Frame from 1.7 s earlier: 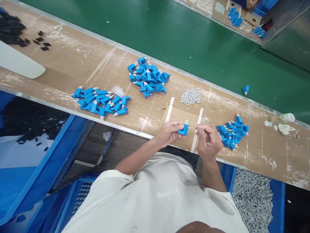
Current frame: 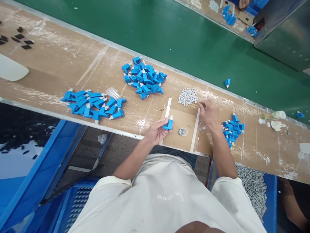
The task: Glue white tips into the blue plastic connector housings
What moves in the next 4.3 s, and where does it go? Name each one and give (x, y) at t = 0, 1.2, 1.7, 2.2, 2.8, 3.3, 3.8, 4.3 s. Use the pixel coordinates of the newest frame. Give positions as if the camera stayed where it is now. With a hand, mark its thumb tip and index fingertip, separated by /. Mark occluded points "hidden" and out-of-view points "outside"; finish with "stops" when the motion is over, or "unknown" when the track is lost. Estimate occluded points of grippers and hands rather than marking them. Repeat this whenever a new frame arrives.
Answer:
blue plastic connector housing: (169, 124) (174, 120) (174, 120) (174, 122) (185, 127) (185, 130) (184, 133) (183, 133)
small white tip: hidden hidden hidden (199, 112) (195, 130) (191, 131) (191, 130) (187, 130)
left hand: (170, 121)/(169, 121) (172, 115)/(172, 119) (172, 117)/(172, 120) (175, 118)/(172, 122) (187, 122)/(184, 124) (188, 124)/(186, 127) (188, 127)/(184, 132) (187, 128)/(183, 131)
right hand: (199, 106)/(197, 105) (197, 102)/(199, 104) (199, 105)/(201, 106) (198, 113)/(197, 113) (199, 128)/(197, 126) (195, 130)/(193, 128) (193, 130)/(190, 131) (192, 133)/(185, 133)

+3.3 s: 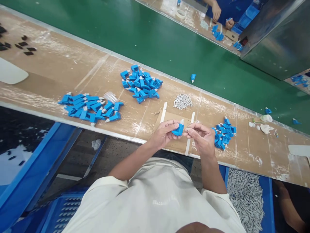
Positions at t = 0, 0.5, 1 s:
right hand: (187, 129)/(186, 129) (186, 130)/(183, 131) (185, 133)/(179, 132)

